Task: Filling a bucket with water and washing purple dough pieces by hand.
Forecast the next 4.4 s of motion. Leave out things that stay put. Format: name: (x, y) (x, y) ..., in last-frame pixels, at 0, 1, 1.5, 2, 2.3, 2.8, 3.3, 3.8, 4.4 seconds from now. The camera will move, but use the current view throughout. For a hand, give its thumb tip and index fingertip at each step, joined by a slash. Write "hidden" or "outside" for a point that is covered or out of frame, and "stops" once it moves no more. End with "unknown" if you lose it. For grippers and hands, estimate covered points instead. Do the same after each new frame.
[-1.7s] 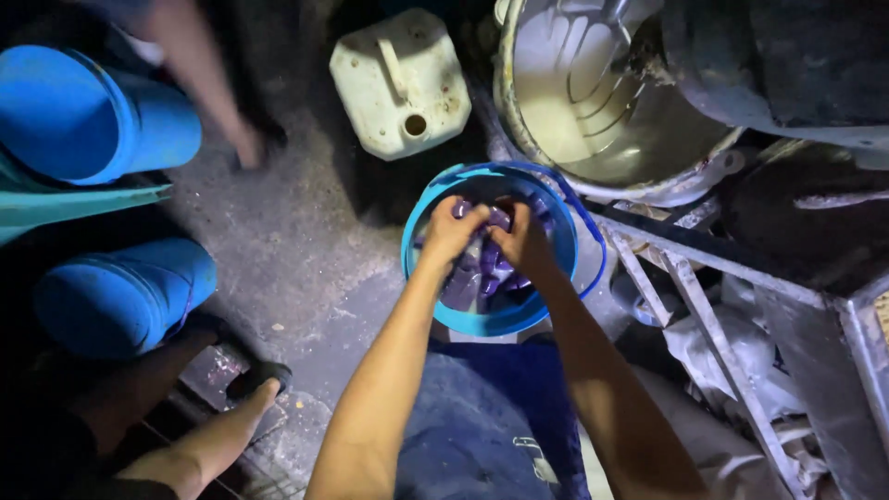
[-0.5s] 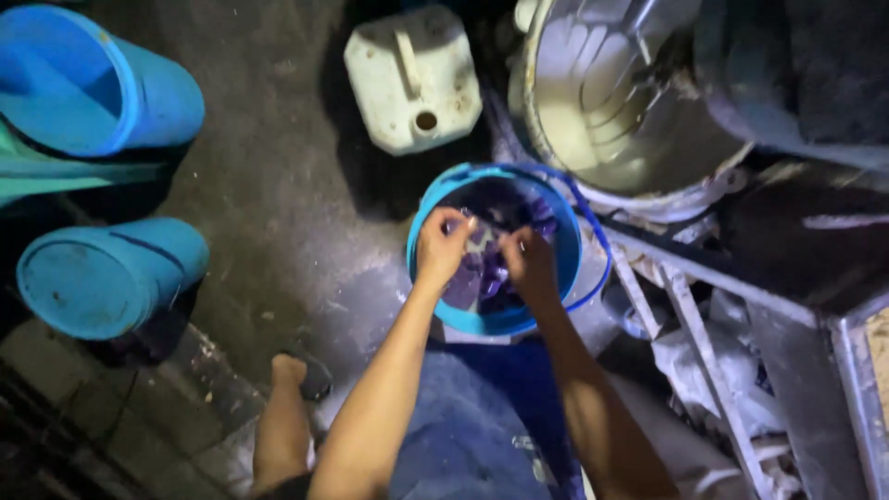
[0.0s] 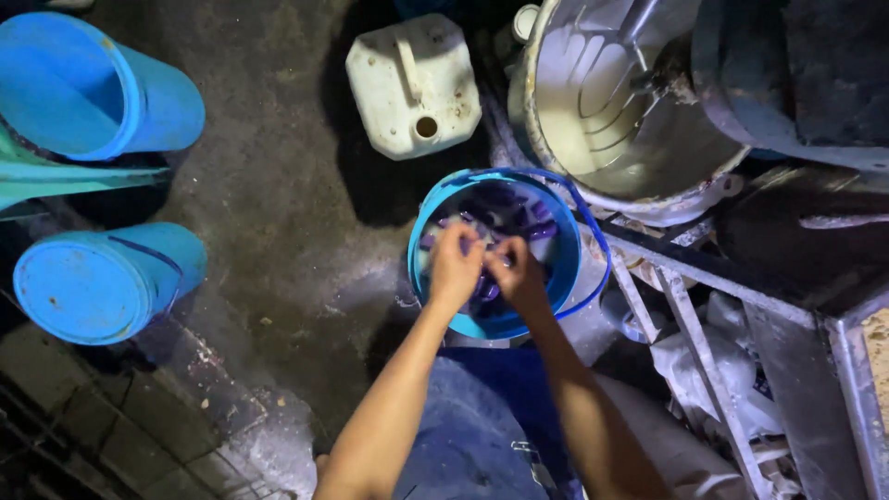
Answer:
purple dough pieces: (490, 253) (500, 250) (494, 252) (494, 248) (495, 248) (490, 252) (488, 274) (493, 261) (497, 250)
left hand: (480, 246)/(472, 237) (491, 239)/(491, 222) (488, 249)/(484, 245) (485, 235)/(487, 231) (496, 248)/(485, 241) (477, 256)/(481, 241) (468, 212)/(464, 204) (480, 213)/(464, 207) (505, 245)/(502, 231)
right hand: (492, 259)/(502, 248) (501, 254)/(517, 239) (495, 263)/(511, 257) (485, 256)/(501, 229) (480, 261)/(487, 241) (490, 263)/(495, 263) (525, 204)/(501, 200) (517, 233)/(536, 223) (494, 259)/(508, 234)

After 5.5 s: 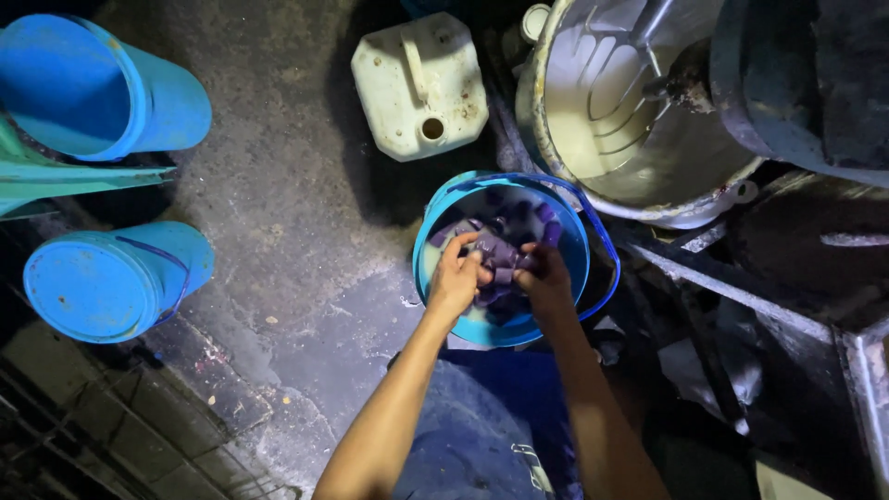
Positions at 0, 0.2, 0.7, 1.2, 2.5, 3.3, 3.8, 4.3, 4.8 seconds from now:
left hand: (474, 259)/(479, 236) (497, 255)/(494, 243) (492, 268)/(483, 256) (494, 268)/(496, 260) (499, 224)/(488, 216) (512, 252)/(493, 240) (517, 261)/(507, 224) (497, 226)/(487, 214) (495, 239)/(496, 221)
right hand: (510, 272)/(525, 246) (502, 277)/(514, 251) (523, 260)/(540, 248) (509, 276)/(521, 254) (526, 241)/(535, 230) (492, 260)/(494, 252) (534, 224)/(550, 224) (536, 249)/(554, 230) (527, 261)/(534, 245)

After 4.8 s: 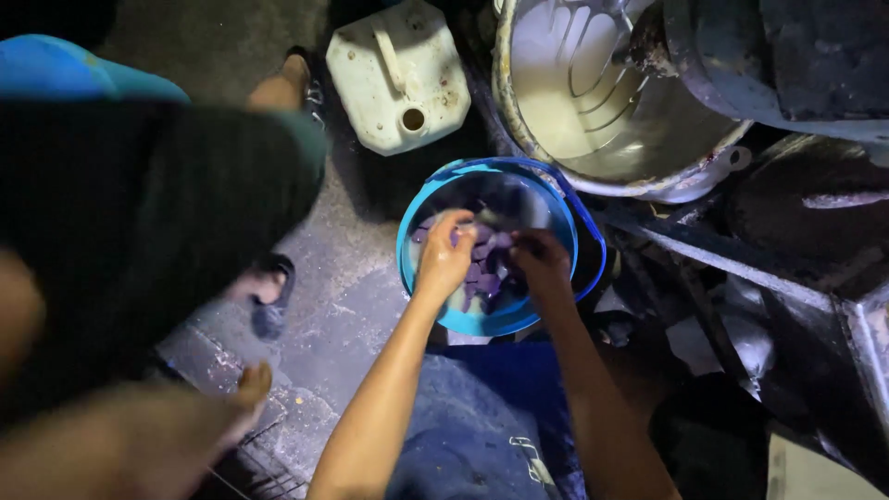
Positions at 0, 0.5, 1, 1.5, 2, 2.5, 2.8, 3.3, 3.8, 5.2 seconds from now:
purple dough pieces: (485, 257) (481, 246) (472, 260) (487, 263) (484, 251) (493, 250) (485, 241) (494, 241) (489, 248) (487, 261)
left hand: (470, 233)/(471, 213) (477, 257)/(467, 244) (471, 204)/(455, 220) (467, 224)/(461, 207) (473, 236)/(467, 215) (497, 231)/(489, 228) (487, 228)/(480, 219) (483, 214)/(489, 212) (472, 222)/(466, 216) (456, 204)/(443, 215)
right hand: (508, 251)/(515, 235) (486, 264)/(494, 266) (477, 236)/(475, 226) (515, 234)/(531, 221) (488, 243)/(509, 211) (492, 251)/(507, 222) (488, 231)/(501, 216) (480, 255)/(497, 218) (510, 233)/(529, 221) (514, 226)/(509, 206)

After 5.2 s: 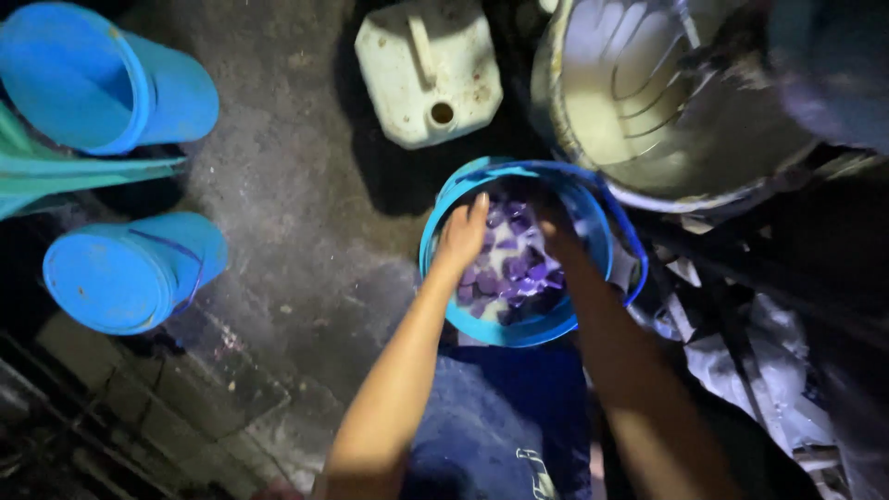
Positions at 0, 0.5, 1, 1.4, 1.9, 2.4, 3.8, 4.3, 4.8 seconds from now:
purple dough pieces: (510, 264) (506, 269) (504, 268) (504, 267) (531, 252) (514, 262) (507, 263) (510, 252) (510, 252)
left hand: (486, 205)/(469, 213) (511, 200)/(496, 203) (488, 239)/(488, 218) (490, 230)/(479, 217) (519, 255)/(526, 216) (508, 252)/(509, 238) (500, 210)/(495, 218) (483, 241)/(480, 215) (525, 266)/(521, 241)
right hand: (538, 228)/(535, 207) (519, 237)/(537, 214) (530, 267)/(549, 227) (469, 229)/(487, 226) (525, 246)/(537, 217) (533, 263)/(541, 234) (534, 234)/(533, 223) (533, 261)/(554, 245) (515, 278)/(526, 255)

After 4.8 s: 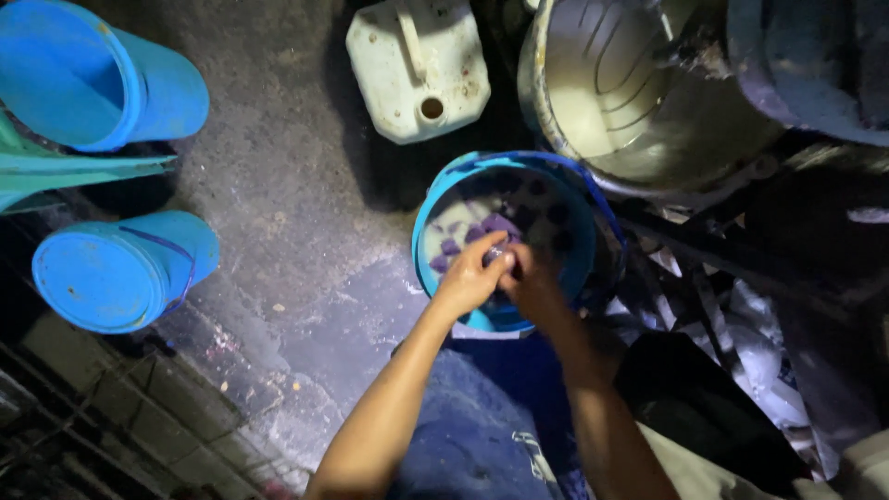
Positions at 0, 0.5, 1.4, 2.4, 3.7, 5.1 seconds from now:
left hand: (507, 257)/(503, 233) (483, 249)/(480, 235) (491, 248)/(489, 239) (472, 212)/(460, 211) (512, 247)/(508, 233) (468, 211)/(465, 213)
right hand: (499, 270)/(509, 248) (494, 240)/(503, 212) (492, 263)/(500, 242) (483, 223)/(480, 211) (503, 251)/(516, 236) (477, 208)/(491, 215)

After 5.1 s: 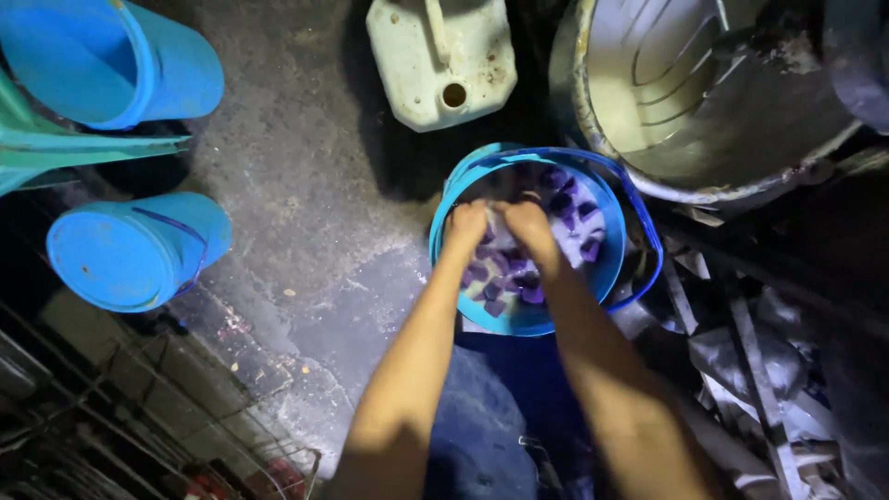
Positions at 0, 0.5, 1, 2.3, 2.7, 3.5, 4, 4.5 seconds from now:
left hand: (482, 204)/(478, 206) (501, 223)/(503, 214) (500, 235)/(503, 224) (505, 220)/(512, 214) (510, 228)/(507, 225) (493, 240)/(464, 215) (493, 186)/(484, 195) (532, 199)/(506, 208)
right hand: (492, 201)/(506, 209) (539, 237)/(543, 222) (532, 243)/(538, 231) (511, 257)/(518, 237) (532, 239)/(536, 236) (540, 199)/(564, 191) (527, 220)/(552, 204) (541, 224)/(565, 210)

